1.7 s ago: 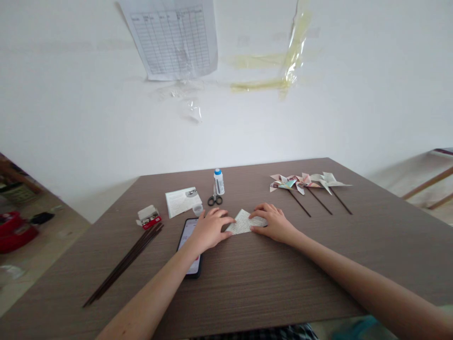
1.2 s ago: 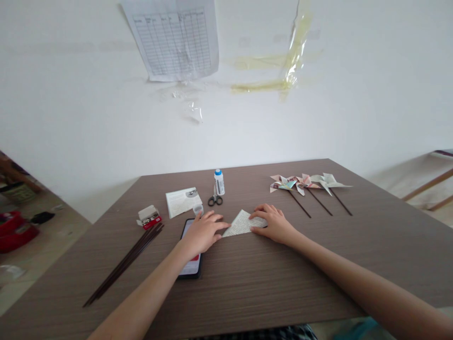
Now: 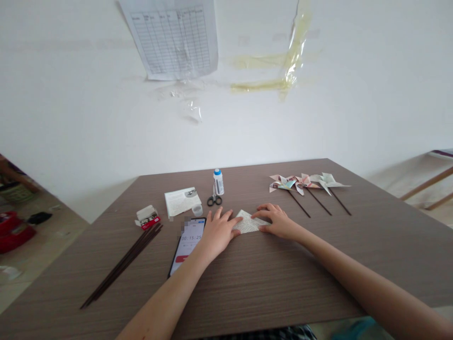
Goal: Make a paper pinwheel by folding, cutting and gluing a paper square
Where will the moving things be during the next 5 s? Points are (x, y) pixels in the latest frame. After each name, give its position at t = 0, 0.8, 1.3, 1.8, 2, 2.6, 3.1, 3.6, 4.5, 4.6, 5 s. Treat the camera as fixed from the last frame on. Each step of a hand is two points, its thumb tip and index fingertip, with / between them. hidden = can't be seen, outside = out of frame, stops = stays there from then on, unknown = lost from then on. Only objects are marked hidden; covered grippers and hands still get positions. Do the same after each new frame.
left hand: (239, 230)/(243, 219) (237, 230)/(241, 218) (241, 230)/(240, 221) (245, 230)/(241, 220) (244, 231)/(242, 220) (227, 235)/(236, 226) (217, 238)/(234, 226) (231, 231)/(235, 228) (243, 230)/(237, 223) (245, 230)/(237, 222) (240, 232)/(236, 222)
right hand: (259, 229)/(249, 219) (276, 229)/(256, 221) (254, 229)/(254, 222) (250, 230)/(254, 221) (253, 230)/(254, 221) (267, 230)/(254, 221) (274, 228)/(257, 224) (256, 226)/(255, 224) (252, 230)/(254, 222) (253, 229)/(254, 223) (258, 228)/(253, 220)

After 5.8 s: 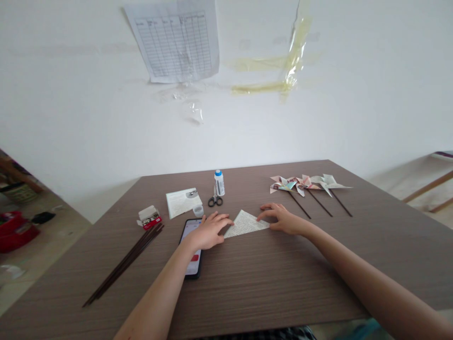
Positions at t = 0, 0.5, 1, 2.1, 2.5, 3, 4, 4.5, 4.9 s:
patterned paper square: (245, 224) (245, 224) (245, 224) (245, 222) (246, 221) (248, 222) (251, 233) stops
left hand: (218, 239)/(234, 227) (221, 234)/(235, 227) (227, 235)/(235, 226) (230, 233)/(236, 220) (229, 234)/(235, 220) (232, 228)/(238, 220) (235, 240)/(236, 229) (235, 243)/(236, 228) (232, 234)/(237, 222)
right hand: (271, 228)/(256, 222) (266, 223)/(257, 223) (260, 226)/(253, 218) (263, 225)/(255, 217) (264, 225)/(259, 220) (259, 212)/(274, 223) (261, 230)/(258, 229) (261, 233)/(255, 226) (262, 237)/(250, 230)

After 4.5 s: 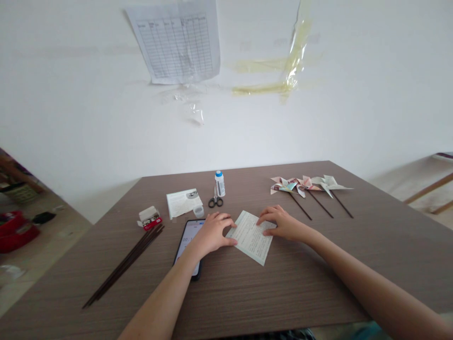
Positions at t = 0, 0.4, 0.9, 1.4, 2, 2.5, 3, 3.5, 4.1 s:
patterned paper square: (253, 236) (251, 236) (248, 231) (248, 233) (248, 233) (248, 230) (246, 225) stops
left hand: (235, 244)/(237, 229) (232, 235)/(237, 223) (238, 239)/(241, 226) (229, 235)/(242, 229) (236, 256)/(241, 232) (237, 241)/(240, 233) (237, 231)/(240, 232) (230, 227)/(237, 217) (232, 227)/(238, 228)
right hand: (262, 234)/(255, 227) (263, 238)/(250, 231) (258, 241)/(248, 228) (263, 238)/(253, 231) (261, 248)/(251, 234) (262, 248)/(252, 235) (262, 233)/(258, 236) (260, 224)/(254, 219) (258, 226)/(252, 227)

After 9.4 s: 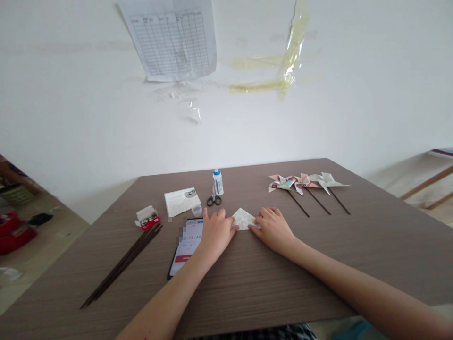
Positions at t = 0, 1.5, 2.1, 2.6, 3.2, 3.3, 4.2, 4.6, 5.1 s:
left hand: (234, 226)/(233, 223) (225, 228)/(233, 219) (213, 229)/(228, 221) (224, 219)/(230, 213) (230, 224)/(233, 215) (230, 223)/(233, 215) (230, 224)/(233, 215) (228, 225)/(234, 213) (239, 229)/(238, 221)
right hand: (251, 224)/(255, 226) (247, 227)/(253, 222) (247, 226)/(254, 222) (247, 227)/(253, 222) (253, 226)/(254, 221) (256, 226)/(255, 220) (273, 227)/(257, 216) (265, 219)/(258, 220) (250, 227)/(247, 217)

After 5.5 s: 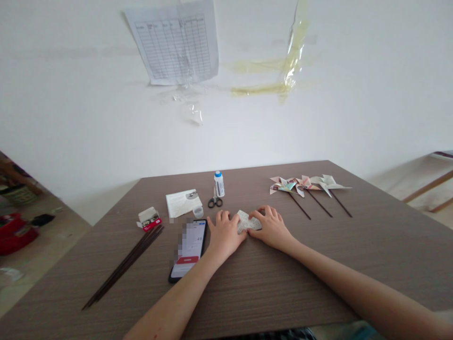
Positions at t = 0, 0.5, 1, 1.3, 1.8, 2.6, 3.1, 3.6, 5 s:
left hand: (243, 230)/(240, 220) (236, 234)/(239, 221) (227, 235)/(234, 222) (223, 237)/(233, 225) (217, 239)/(233, 226) (238, 230)/(237, 222) (243, 230)/(236, 219) (234, 233)/(235, 226) (217, 237)/(231, 227)
right hand: (249, 230)/(249, 218) (257, 228)/(249, 219) (266, 226)/(254, 220) (269, 226)/(256, 221) (270, 223)/(257, 221) (250, 228)/(256, 223) (250, 228)/(256, 222) (257, 228)/(259, 223) (268, 222)/(258, 221)

